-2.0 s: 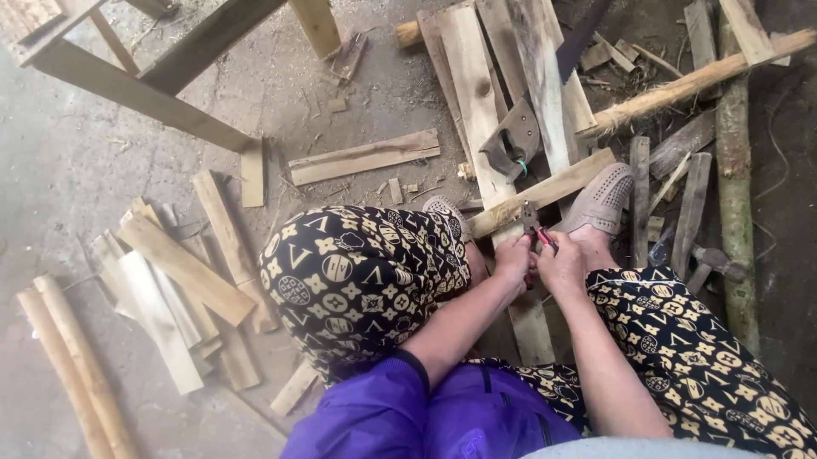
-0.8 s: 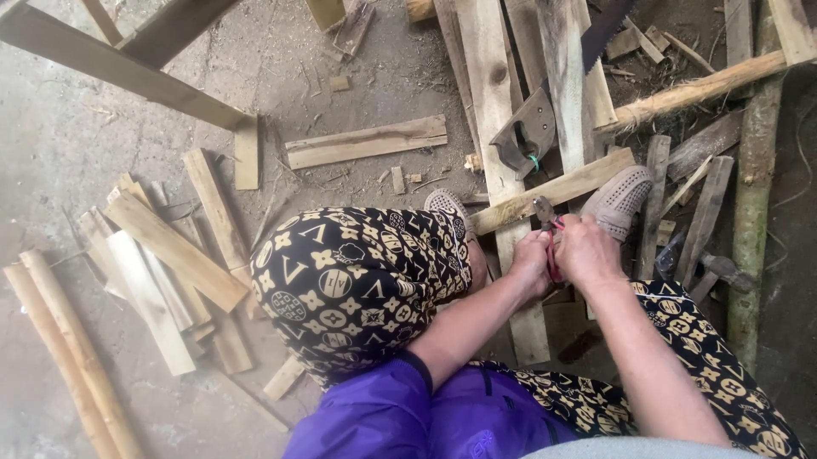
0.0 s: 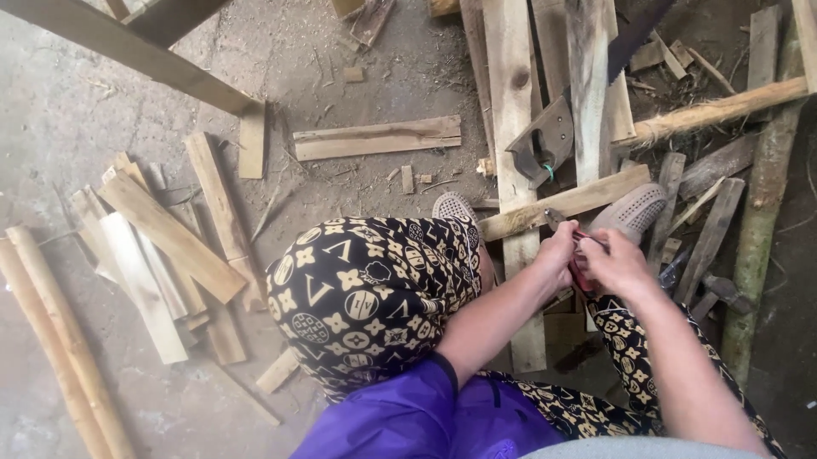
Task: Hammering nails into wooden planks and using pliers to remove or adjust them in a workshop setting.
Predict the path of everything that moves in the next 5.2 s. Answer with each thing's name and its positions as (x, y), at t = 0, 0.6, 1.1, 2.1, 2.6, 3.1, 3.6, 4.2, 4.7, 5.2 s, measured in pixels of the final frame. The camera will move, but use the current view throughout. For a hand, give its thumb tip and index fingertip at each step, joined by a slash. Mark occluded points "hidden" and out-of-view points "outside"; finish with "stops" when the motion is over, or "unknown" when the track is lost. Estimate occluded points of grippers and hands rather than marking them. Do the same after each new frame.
short wooden plank with a nail: (563, 204) (573, 213) (546, 230) (517, 116) (480, 120) (488, 104) (493, 82) (496, 91) (496, 87) (497, 79)
red and black handled pliers: (571, 242) (568, 260) (556, 285) (567, 224) (510, 148) (489, 143) (488, 120) (484, 128) (485, 118) (492, 120)
left hand: (578, 222)/(577, 240) (546, 233)/(530, 232) (511, 240)/(511, 228) (492, 196)/(502, 150) (477, 146)/(472, 132) (470, 133)/(465, 128) (476, 118)/(457, 108) (480, 130)/(467, 135) (487, 128)/(476, 130) (486, 128)/(459, 97)
right hand: (584, 248)/(589, 243) (582, 262)/(583, 262) (566, 294)/(574, 282) (587, 213)/(565, 233) (506, 170)/(520, 173) (491, 152)/(497, 167) (497, 130)/(496, 142) (476, 149)/(498, 134) (456, 169)/(503, 117) (473, 167)/(504, 128)

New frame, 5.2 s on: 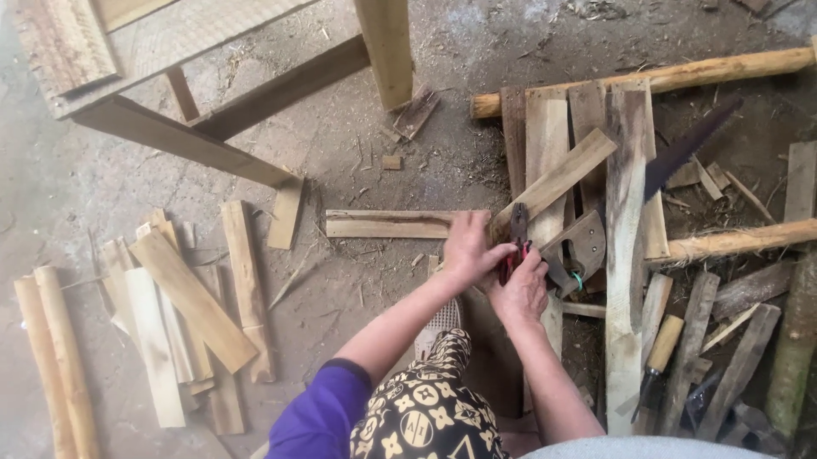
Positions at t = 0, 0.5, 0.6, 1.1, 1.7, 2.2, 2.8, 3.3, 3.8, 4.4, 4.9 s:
short wooden plank with a nail: (527, 205) (539, 201) (550, 207) (588, 242) (673, 290) (774, 404) outside (716, 446) (634, 398) (635, 367) (593, 358)
red and black handled pliers: (518, 242) (535, 242) (543, 250) (583, 284) (664, 318) (732, 399) (719, 452) (647, 408) (592, 379) (566, 386) (572, 379)
left hand: (513, 252)/(491, 219) (496, 265)/(494, 226) (499, 269)/(498, 227) (506, 295)/(518, 248) (545, 279)/(574, 275) (674, 451)/(677, 353) outside outside (716, 279)/(759, 244) (673, 344)/(700, 325) (627, 330)/(654, 322)
right hand: (496, 283)/(529, 251) (524, 287)/(547, 260) (537, 291)/(557, 263) (590, 316)/(608, 289) (674, 339)/(710, 321) (775, 416)/(812, 407) outside (634, 420)/(692, 415) (567, 415)/(602, 382) (523, 420)/(531, 377) (534, 431)/(536, 380)

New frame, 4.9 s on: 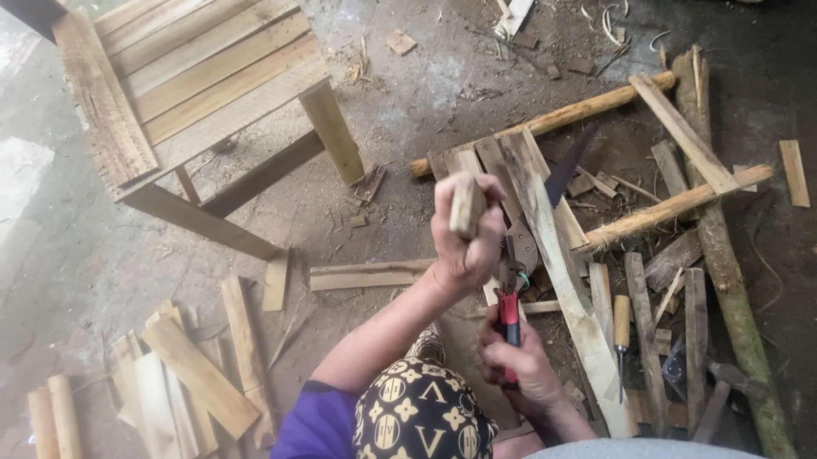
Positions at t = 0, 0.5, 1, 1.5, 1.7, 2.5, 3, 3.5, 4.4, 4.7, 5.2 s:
short wooden plank with a nail: (472, 229) (487, 245) (524, 274) (579, 284) (619, 292) (607, 296) (609, 303) (609, 309) (611, 299) (615, 301) (600, 286)
red and black handled pliers: (508, 306) (535, 316) (554, 327) (603, 351) (606, 348) (609, 336) (608, 329) (625, 336) (617, 336) (613, 350) (608, 340)
left hand: (490, 213)/(485, 187) (485, 195)/(487, 169) (544, 186)/(557, 173) (644, 188)/(673, 181) (726, 200)/(745, 204) (723, 213)/(723, 225) (720, 214)/(724, 222) (722, 221)/(724, 228) (715, 211)/(724, 208) (717, 215)/(731, 208) (694, 195)/(702, 208)
right hand: (491, 354)/(486, 318) (516, 345)/(524, 326) (562, 350)/(573, 339) (602, 371)/(630, 350) (624, 363)/(643, 344) (574, 368)/(647, 324) (587, 360)/(618, 332) (607, 345)/(650, 329) (604, 354)/(615, 345) (599, 360)/(602, 350) (624, 356)/(624, 347)

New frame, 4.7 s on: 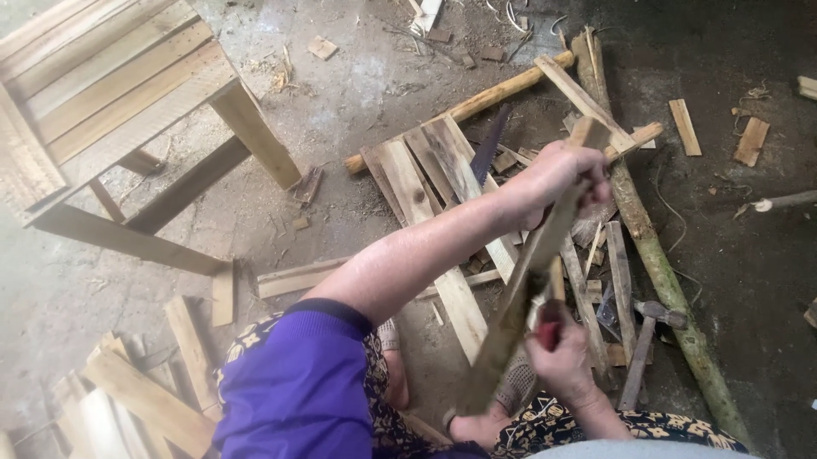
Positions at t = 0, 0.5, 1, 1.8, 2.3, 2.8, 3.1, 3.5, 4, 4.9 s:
short wooden plank with a nail: (530, 270) (515, 258) (517, 256) (518, 262) (512, 272) (495, 320) (496, 322) (487, 322) (490, 317) (504, 304)
red and black handled pliers: (546, 319) (540, 310) (542, 309) (544, 312) (529, 324) (522, 364) (506, 381) (493, 371) (490, 406) (562, 326)
left hand: (594, 179)/(605, 172) (574, 165)/(583, 175) (584, 167)/(602, 171) (591, 175)/(593, 188) (597, 209)/(602, 218) (564, 240)/(566, 246) (564, 251)/(563, 258) (553, 257)/(554, 261) (550, 242)/(551, 251) (573, 285)/(575, 281)
right hand: (536, 331)/(537, 321) (554, 322)/(555, 315) (557, 329)/(560, 307) (532, 337)/(556, 317) (517, 340)/(545, 333) (511, 388)/(533, 361) (479, 395)/(527, 369) (465, 385)/(493, 360) (490, 434)/(485, 405) (542, 347)/(557, 331)

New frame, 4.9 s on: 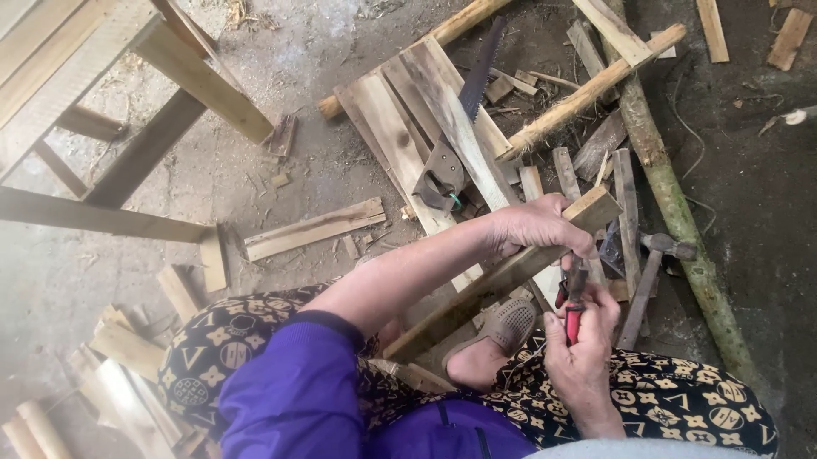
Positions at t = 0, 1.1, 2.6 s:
short wooden plank with a nail: (503, 278) (483, 298) (490, 298)
red and black handled pliers: (572, 296) (516, 318) (521, 328)
left hand: (586, 256)/(589, 247) (562, 193)/(558, 214) (556, 229)/(556, 235)
right hand: (547, 321)/(565, 301) (510, 354)/(525, 340) (521, 345)/(530, 329)

